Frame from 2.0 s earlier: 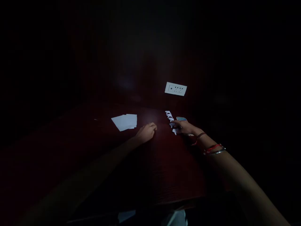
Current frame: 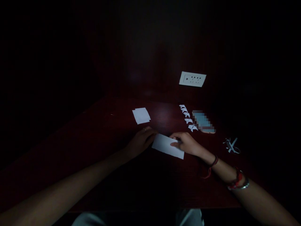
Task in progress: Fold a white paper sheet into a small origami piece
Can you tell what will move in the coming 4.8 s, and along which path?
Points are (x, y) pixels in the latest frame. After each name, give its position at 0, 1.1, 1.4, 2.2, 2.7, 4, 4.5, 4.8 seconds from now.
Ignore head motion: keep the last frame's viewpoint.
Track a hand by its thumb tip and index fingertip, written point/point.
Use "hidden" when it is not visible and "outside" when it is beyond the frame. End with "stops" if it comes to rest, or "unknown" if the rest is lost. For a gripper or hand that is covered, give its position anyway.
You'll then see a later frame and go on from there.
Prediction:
white paper sheet: (168, 146) (175, 150) (175, 152) (172, 152) (172, 154) (175, 154) stops
left hand: (156, 135)/(160, 134) (161, 153)/(166, 143) (161, 153)/(165, 144) (157, 149)/(162, 141) (159, 150)/(164, 142) stops
right hand: (172, 144)/(169, 141) (175, 137)/(171, 135) (173, 142)/(166, 140) (172, 151)/(164, 146) (171, 151)/(163, 147) (174, 146)/(167, 140) (175, 149)/(168, 144) (184, 153)/(179, 151)

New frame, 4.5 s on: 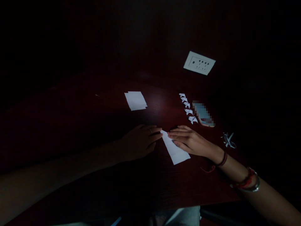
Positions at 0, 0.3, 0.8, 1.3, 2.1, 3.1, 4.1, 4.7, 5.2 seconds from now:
white paper sheet: (176, 149) (176, 149) (178, 150) (187, 148) (182, 141) (189, 132) (164, 148) (167, 152) (168, 151)
left hand: (155, 143)/(164, 136) (155, 142)/(164, 136) (160, 138)/(164, 134) (170, 135)/(172, 137) (164, 131)/(165, 134) (158, 124)/(157, 126) (165, 137)/(166, 137) (158, 148)/(167, 146) (160, 149)/(167, 146)
right hand: (176, 143)/(167, 137) (186, 148)/(179, 145) (169, 138)/(166, 135) (179, 135)/(175, 136) (200, 127)/(199, 130) (194, 122)/(193, 125) (176, 133)/(176, 127) (180, 143)/(176, 144) (180, 144)/(173, 144)

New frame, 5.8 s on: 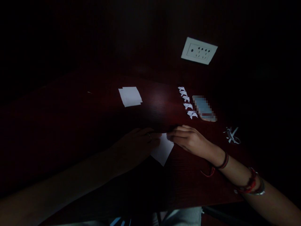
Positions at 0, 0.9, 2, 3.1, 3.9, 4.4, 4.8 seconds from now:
white paper sheet: (163, 149) (162, 149) (158, 151) (162, 145) (157, 133) (158, 146) (157, 146)
left hand: (151, 147)/(161, 143) (149, 149)/(160, 145) (155, 134)/(159, 138) (157, 129)/(160, 129) (148, 118)/(148, 124) (147, 128)/(147, 125) (153, 138)/(155, 129)
right hand: (174, 144)/(167, 143) (165, 137)/(161, 132) (179, 134)/(176, 137) (167, 130)/(164, 130) (173, 130)/(170, 125) (173, 132)/(171, 120) (164, 149)/(161, 131)

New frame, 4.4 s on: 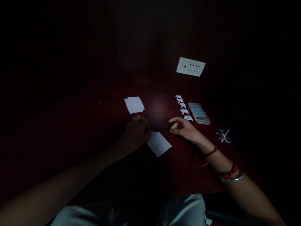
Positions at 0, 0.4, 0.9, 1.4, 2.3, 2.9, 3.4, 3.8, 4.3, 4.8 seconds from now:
white paper sheet: (159, 144) (158, 144) (166, 141) (166, 141) (163, 142) (162, 142) (163, 142) (165, 141) stops
left hand: (150, 129)/(150, 127) (154, 137)/(157, 130) (158, 142)/(160, 141) (157, 145)/(158, 142) (157, 143)/(160, 140) (155, 144)/(161, 140) (150, 147)/(160, 141) (150, 148)/(160, 141) (155, 143)/(163, 141) (156, 144)/(165, 143)
right hand: (171, 132)/(169, 122) (164, 145)/(161, 131) (169, 134)/(170, 130) (169, 137)/(168, 133) (174, 145)/(166, 144) (173, 147)/(167, 147) (180, 149)/(170, 147) (178, 140)/(171, 137) (176, 143)/(170, 138) (176, 141)/(174, 143)

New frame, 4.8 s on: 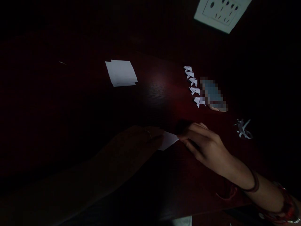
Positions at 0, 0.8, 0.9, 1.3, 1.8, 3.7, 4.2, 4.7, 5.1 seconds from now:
white paper sheet: (167, 140) (170, 139) (169, 140) (167, 139) (167, 141) (161, 136) (163, 137) (165, 137) (167, 137)
left hand: (153, 144)/(168, 142) (156, 151)/(170, 145) (155, 152)/(172, 144) (150, 152)/(167, 143) (153, 153)/(172, 145) unknown
right hand: (185, 140)/(180, 141) (188, 138)/(178, 133) (183, 145)/(172, 140) (189, 152)/(178, 147) (181, 145)/(169, 140) (179, 141)/(168, 138) (178, 142)/(169, 137) (176, 146)/(168, 134) (178, 134)/(169, 128)

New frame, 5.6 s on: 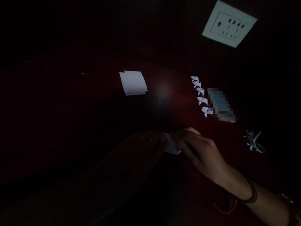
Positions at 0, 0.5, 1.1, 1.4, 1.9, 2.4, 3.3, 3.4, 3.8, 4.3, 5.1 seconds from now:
white paper sheet: (171, 144) (172, 144) (171, 144) (173, 145) (176, 145) (175, 144) (176, 145) (178, 144) (185, 139) (181, 144) (183, 144)
left hand: (156, 158)/(169, 145) (151, 157)/(166, 146) (150, 155)/(168, 144) (153, 151)/(168, 144) (152, 150)/(166, 146) (154, 150)/(165, 145) (158, 155)/(167, 147) (163, 158)/(171, 147) (173, 171)/(180, 156) (169, 165)/(178, 153) (172, 164)/(180, 153)
right hand: (182, 145)/(177, 148) (183, 147)/(176, 148) (180, 147)/(175, 151) (184, 148)/(176, 148) (198, 151)/(186, 149) (199, 145)/(193, 133) (187, 144)/(183, 138) (188, 138)/(185, 137) (187, 132)/(187, 120) (184, 147)/(175, 139) (188, 146)/(177, 139)

